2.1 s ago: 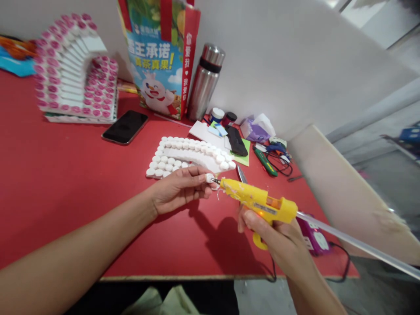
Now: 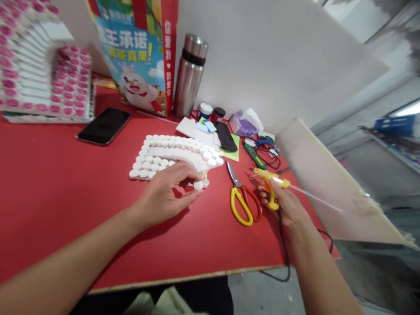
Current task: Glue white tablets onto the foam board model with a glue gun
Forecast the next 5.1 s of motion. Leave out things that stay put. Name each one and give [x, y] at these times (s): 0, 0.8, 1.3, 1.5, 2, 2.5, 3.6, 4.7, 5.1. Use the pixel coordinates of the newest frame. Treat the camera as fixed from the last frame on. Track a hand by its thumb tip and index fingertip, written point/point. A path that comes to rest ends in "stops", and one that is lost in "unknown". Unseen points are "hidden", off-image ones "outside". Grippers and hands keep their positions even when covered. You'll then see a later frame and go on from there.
yellow hot glue gun: [271, 181] [263, 185] stops
round white tablet: [198, 185] [196, 185] [195, 187] [194, 185] [169, 180] [178, 175] hidden hidden hidden
left hand: [199, 189]/[202, 184] [194, 186]/[194, 186] [188, 186]/[191, 190] [186, 188]/[193, 185] [172, 181]/[175, 177] [183, 173]/[183, 170] [171, 169]/[179, 167] [170, 170]/[182, 174] [176, 170]/[182, 172]
right hand: [267, 177]/[261, 182] [251, 196]/[251, 188] [195, 191]/[198, 191] [192, 188]/[195, 187] [187, 190]/[189, 188] [211, 186]/[210, 195] [197, 190]/[192, 187] [195, 190]/[194, 190] [202, 193]/[193, 181]

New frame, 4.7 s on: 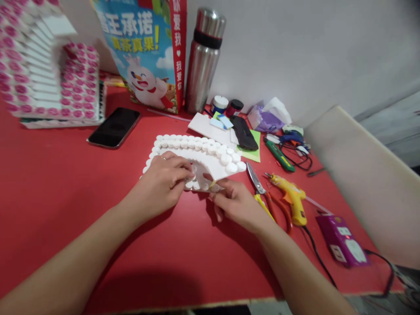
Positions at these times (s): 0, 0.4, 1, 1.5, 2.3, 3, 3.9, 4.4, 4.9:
yellow hot glue gun: [292, 192] [292, 192] [292, 192] [292, 192] [292, 192] [292, 192] [287, 188] [291, 181] [301, 184]
round white tablet: hidden hidden hidden [251, 171] [226, 213] [215, 194] [203, 177] [204, 180] [195, 167]
left hand: [182, 176]/[195, 180] [189, 176]/[196, 178] [196, 182]/[201, 183] [202, 189]/[207, 189] [223, 219]/[237, 210] [214, 200]/[225, 191] [208, 185]/[206, 172] [209, 188]/[207, 175] [197, 173]/[194, 163]
right hand: [211, 199]/[210, 199] [220, 204]/[208, 188] [245, 155]/[239, 147] [247, 174]/[247, 171] [227, 220]/[226, 208] [276, 201]/[280, 195] [287, 201]/[291, 205] [270, 196]/[264, 198] unknown

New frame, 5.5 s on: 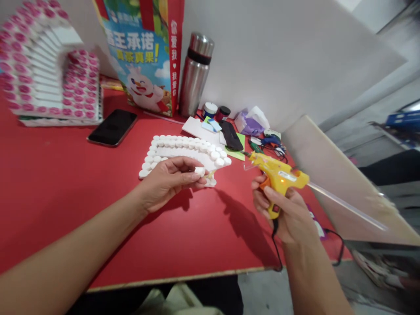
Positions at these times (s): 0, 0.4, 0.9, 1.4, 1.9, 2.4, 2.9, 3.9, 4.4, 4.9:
yellow hot glue gun: [280, 174] [253, 189] [249, 188] [248, 188] [246, 187] [246, 187] [246, 187] [265, 182] stops
round white tablet: [200, 171] [199, 173] [200, 173] [200, 173] [199, 171] [199, 171] [199, 170] [196, 165] stops
left hand: [202, 176]/[199, 166] [201, 176]/[199, 168] [202, 176]/[199, 169] [201, 175]/[199, 169] [200, 174]/[198, 168] [200, 174]/[197, 167] [199, 174]/[197, 167] [195, 169]/[193, 163] [193, 167]/[191, 161] [194, 166]/[191, 161]
right hand: [261, 188]/[259, 179] [238, 198]/[231, 212] [235, 197]/[235, 216] [234, 197]/[239, 220] [233, 197]/[238, 220] [233, 198]/[239, 221] [231, 196]/[237, 219] [254, 182]/[251, 179] [278, 194]/[275, 186] [268, 182]/[266, 175]

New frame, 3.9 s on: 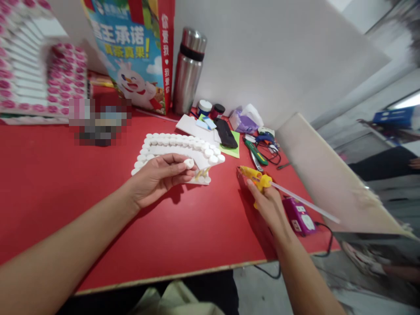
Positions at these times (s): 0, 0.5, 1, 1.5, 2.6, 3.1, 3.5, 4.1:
round white tablet: [189, 163] [187, 162] [187, 161] [181, 159] [200, 199] [201, 214] [223, 173] hidden
left hand: [189, 167]/[187, 161] [187, 165]/[185, 159] [187, 164]/[184, 159] [183, 161]/[179, 155] [201, 203]/[212, 176] [197, 219]/[218, 184] [164, 161]/[174, 161] [168, 165]/[179, 167]
right hand: [248, 179]/[245, 176] [271, 190]/[269, 182] [262, 178]/[260, 172] [274, 212]/[272, 215] [211, 202]/[196, 195] [205, 219]/[198, 216] [222, 172]/[224, 173] [205, 163]/[212, 162]

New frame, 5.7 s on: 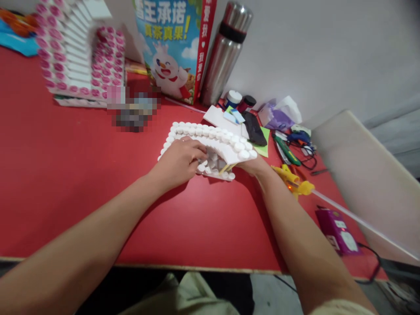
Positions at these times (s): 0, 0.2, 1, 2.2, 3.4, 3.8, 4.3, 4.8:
left hand: [195, 159]/[208, 162] [195, 159]/[208, 163] [194, 163]/[208, 160] [190, 163]/[206, 161] [172, 144]/[197, 141] [178, 149]/[202, 151] [185, 152]/[205, 155] [198, 163]/[212, 170]

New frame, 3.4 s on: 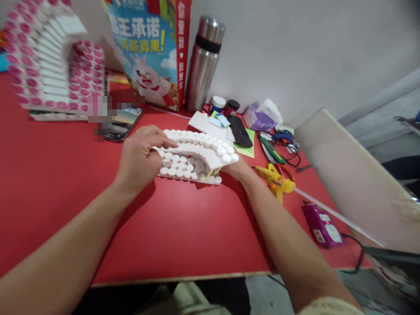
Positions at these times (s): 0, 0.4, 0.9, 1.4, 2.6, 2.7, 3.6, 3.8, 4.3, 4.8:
white foam board staircase model: [190, 155] [190, 155] [190, 155] [190, 155] [179, 147] [180, 148] [176, 148] stops
round white tablet: hidden hidden hidden hidden hidden hidden [221, 177] [220, 176] [222, 180] [219, 186]
small bunch of white tablets: hidden hidden hidden hidden hidden [226, 153] [226, 182] [227, 182] [230, 181] [230, 181]
left hand: [154, 153]/[180, 148] [162, 157]/[187, 157] [169, 160]/[189, 161] [183, 170]/[197, 176] [200, 172]/[206, 168] [199, 171]/[204, 168] [209, 194]/[213, 195] [208, 190]/[213, 190] [204, 182]/[216, 178] [220, 187]/[219, 177]
right hand: [209, 164]/[205, 154] [210, 164]/[206, 154] [218, 162]/[217, 162] [252, 195]/[244, 190] [217, 160]/[209, 159] [231, 153]/[220, 146] [220, 183]/[215, 174] [219, 182]/[219, 172] [223, 183]/[219, 177] [221, 190]/[218, 183]

